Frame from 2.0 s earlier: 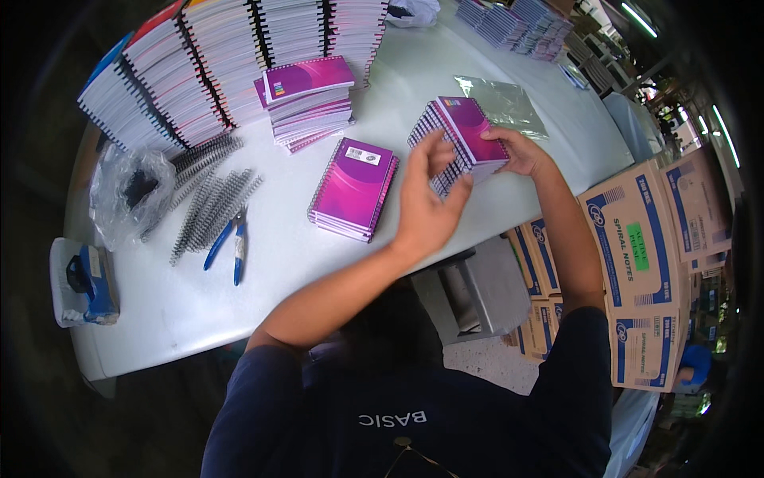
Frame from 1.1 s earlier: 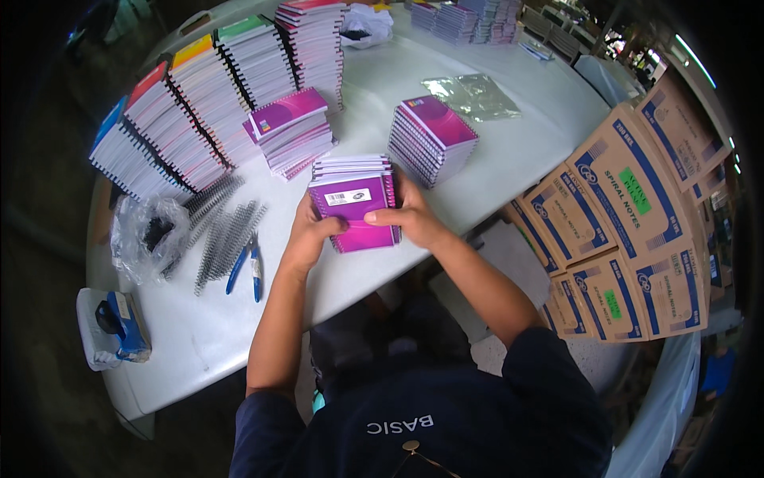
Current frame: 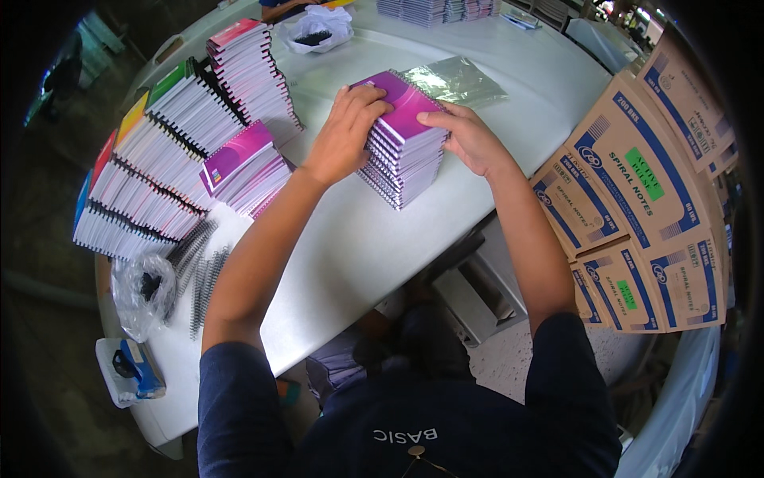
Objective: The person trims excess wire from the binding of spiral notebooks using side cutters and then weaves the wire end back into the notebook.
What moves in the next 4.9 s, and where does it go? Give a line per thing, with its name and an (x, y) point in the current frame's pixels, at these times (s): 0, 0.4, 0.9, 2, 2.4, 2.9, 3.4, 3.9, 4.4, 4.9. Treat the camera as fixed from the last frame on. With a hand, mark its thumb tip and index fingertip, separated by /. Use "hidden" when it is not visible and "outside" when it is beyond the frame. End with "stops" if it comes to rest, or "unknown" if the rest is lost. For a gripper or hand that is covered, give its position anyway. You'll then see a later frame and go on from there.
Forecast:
tall stack of purple spiral notebooks: (400, 179) (400, 179) (407, 178) (393, 178) (391, 180) (401, 170) (354, 111) (327, 101) (322, 101) (317, 99)
short stack of purple spiral notebooks: (401, 117) (395, 123) (395, 121) (391, 122) (387, 121) (401, 116) (349, 67) (323, 60) (319, 59) (308, 62)
left hand: (365, 137)/(390, 104) (355, 145)/(383, 108) (345, 117)/(332, 125) (320, 103)/(348, 98) (327, 112)/(344, 107) (398, 215)/(354, 165) (373, 178)/(348, 156) stops
right hand: (419, 113)/(409, 106) (408, 110)/(409, 104) (454, 81)/(412, 95) (461, 116)/(437, 98) (446, 117)/(434, 100) (419, 193)/(427, 152) (369, 134)/(380, 111) (345, 116)/(352, 98) (333, 116)/(335, 102) (337, 42)/(326, 39)

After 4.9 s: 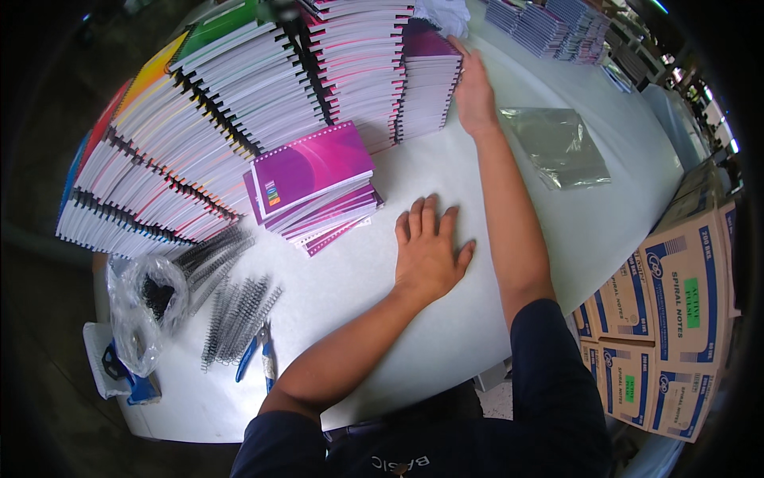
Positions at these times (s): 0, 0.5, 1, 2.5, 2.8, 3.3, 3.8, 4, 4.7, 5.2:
purple notebook: (312, 166) (301, 169) (429, 359) (389, 373) (390, 371) (385, 371) (386, 375) (384, 374) (350, 426) (331, 438)
black wire spiral coil: hidden hidden hidden hidden (229, 311) (304, 367) (298, 374) (298, 374) (275, 407) (265, 417)
left hand: (468, 244)/(451, 207) (402, 178)/(382, 125) (420, 399)/(446, 383) (239, 287)/(232, 279) (231, 292)/(226, 280) (321, 370)/(321, 368) (318, 373)/(317, 359) (327, 379)/(333, 356) (377, 459)/(345, 431) (339, 440)/(272, 407)
right hand: (481, 51)/(457, 38) (544, 241)/(541, 202) (448, 352)/(439, 328) (400, 372)/(388, 355) (403, 366)/(391, 349) (398, 368)/(386, 351) (398, 374)/(385, 357) (394, 376)/(383, 358) (364, 417)/(348, 417) (345, 425)/(322, 430)

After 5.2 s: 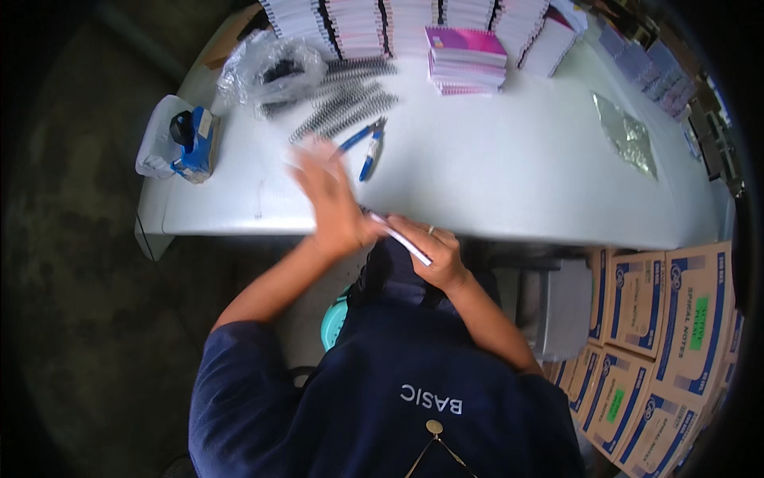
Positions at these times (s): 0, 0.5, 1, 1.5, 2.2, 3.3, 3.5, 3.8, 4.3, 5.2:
purple notebook: (396, 237) (388, 233) (387, 214) (390, 209) (377, 198) (369, 200) (364, 193) (372, 197) (376, 196) (368, 195)
black wire spiral coil: (346, 184) (328, 192) (348, 182) (337, 185) (352, 169) (346, 178) (327, 173) (326, 165) (331, 165) (362, 182)
left hand: (395, 253)/(358, 179) (390, 275)/(364, 203) (400, 293)/(397, 222) (410, 212)/(386, 194) (399, 159)/(376, 165) (379, 146)/(380, 144) (386, 162)/(372, 164) (383, 147)/(379, 147) (392, 150)/(387, 145) (402, 274)/(392, 214)
right hand: (412, 234)/(397, 216) (403, 235)/(387, 217) (399, 222)/(393, 197) (394, 209)/(399, 194) (380, 207)/(374, 187) (375, 206)/(364, 193) (370, 201)/(362, 189) (373, 198)/(368, 186) (377, 198)/(370, 185) (385, 201)/(378, 178)

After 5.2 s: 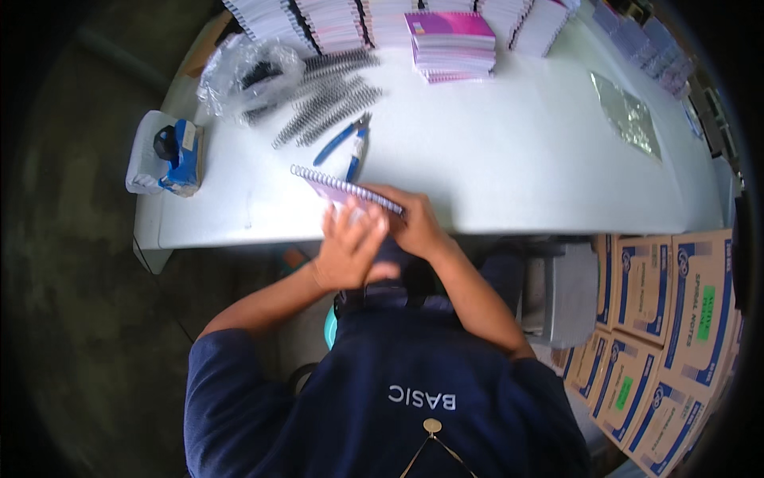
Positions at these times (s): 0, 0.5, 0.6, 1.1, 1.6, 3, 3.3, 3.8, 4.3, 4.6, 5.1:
purple notebook: (356, 198) (362, 192) (359, 191) (351, 190) (355, 189) (480, 147) (480, 147) (480, 147) (483, 96) (490, 126) (472, 142)
purple notebook: (449, 25) (449, 25) (449, 25) (449, 25) (449, 25) (453, 180) (452, 184) (449, 187) (439, 203) (444, 201) (442, 194)
black wire spiral coil: (346, 188) (347, 183) (343, 183) (350, 184) (353, 183) (461, 161) (461, 161) (461, 161) (482, 84) (483, 96) (480, 121)
black wire spiral coil: hidden hidden hidden hidden hidden hidden hidden (331, 109) (386, 83) stops
left hand: (395, 277)/(379, 219) (385, 205)/(387, 189) (377, 198)/(380, 182) (384, 201)/(388, 183) (382, 205)/(390, 191) (414, 180)/(428, 161) (358, 122)/(355, 106) (343, 110)/(338, 99) (461, 101)/(457, 101) (463, 95)/(460, 101) (380, 91)/(388, 81)
right hand: (373, 204)/(364, 180) (367, 199)/(368, 189) (365, 201)/(367, 190) (361, 195)/(365, 192) (363, 199)/(366, 198) (456, 193)/(454, 169) (457, 199)/(453, 176) (458, 196)/(448, 179) (455, 212)/(443, 196) (459, 207)/(446, 189) (457, 201)/(447, 182)

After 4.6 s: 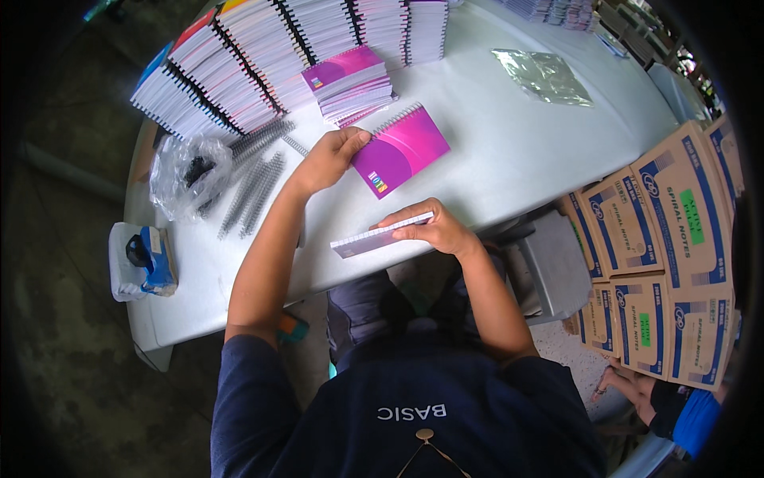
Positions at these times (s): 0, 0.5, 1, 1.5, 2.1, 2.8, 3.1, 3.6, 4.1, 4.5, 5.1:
purple notebook: (400, 151) (390, 170) stops
purple notebook: (382, 235) (379, 230) (379, 214) (381, 216) (380, 227) (375, 227) (363, 241) (358, 273) (356, 258) (348, 258) (349, 229)
black wire spiral coil: (384, 125) (392, 149) stops
black wire spiral coil: (297, 146) (295, 153) (302, 233) (293, 236) (286, 242) (295, 228) (288, 240) (276, 261) (315, 245) (324, 248) (340, 222)
left hand: (366, 132)/(368, 138) (297, 155)/(301, 144) (319, 214)/(322, 226) (317, 192)/(318, 230) (328, 216)/(330, 218) (326, 226)/(324, 210) (348, 252)/(322, 204) (354, 313)/(308, 252) (379, 318)/(351, 256) (388, 296)/(348, 234) (383, 243)/(391, 223)
right hand: (395, 237)/(378, 225) (392, 231)/(377, 218) (390, 216)/(380, 201) (392, 218)/(381, 204) (390, 230)/(379, 217) (386, 235)/(374, 217) (379, 246)/(363, 228) (368, 266)/(348, 255) (374, 266)/(354, 251) (367, 259)/(349, 240) (369, 239)/(359, 224)

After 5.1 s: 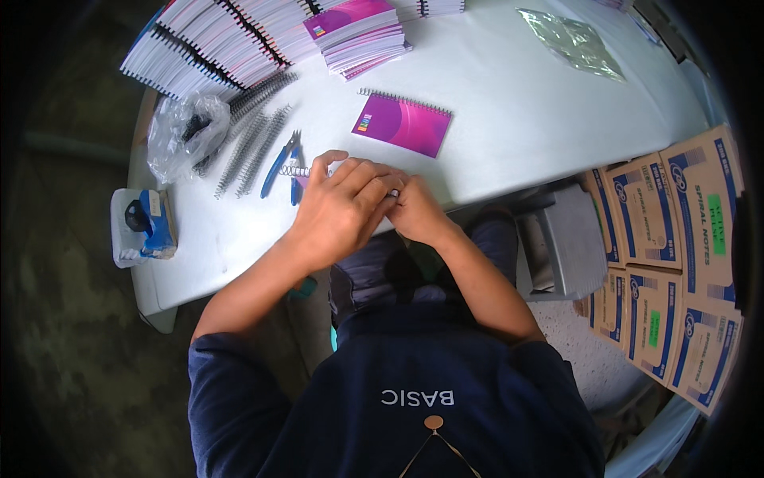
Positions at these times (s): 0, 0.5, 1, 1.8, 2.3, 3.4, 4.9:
purple notebook: (402, 124) (402, 124) (403, 144) (410, 161) (423, 139) (428, 125) (428, 125)
purple notebook: (352, 185) (359, 169) (260, 110) (403, 118) (420, 113) (436, 103) (436, 103)
purple notebook: (349, 17) (349, 17) (349, 17) (349, 17) (349, 17) (343, 12) (391, 167)
black wire spiral coil: (406, 102) (406, 102) (403, 168) (408, 172) (421, 150) (421, 129) (421, 129)
black wire spiral coil: (338, 177) (349, 159) (217, 109) (391, 75) (418, 87) (445, 83) (445, 83)
left hand: (388, 202)/(397, 181) (343, 173)/(329, 150) (243, 127)/(237, 109) (379, 131)/(351, 109) (407, 156)/(400, 129) (345, 35)/(335, 19) (316, 159)/(312, 173)
right hand: (373, 197)/(364, 181) (387, 159)/(390, 117) (453, 151)/(433, 129) (443, 107)/(458, 81) (450, 151)/(467, 112) (477, 128)/(492, 105) (403, 174)/(391, 154)

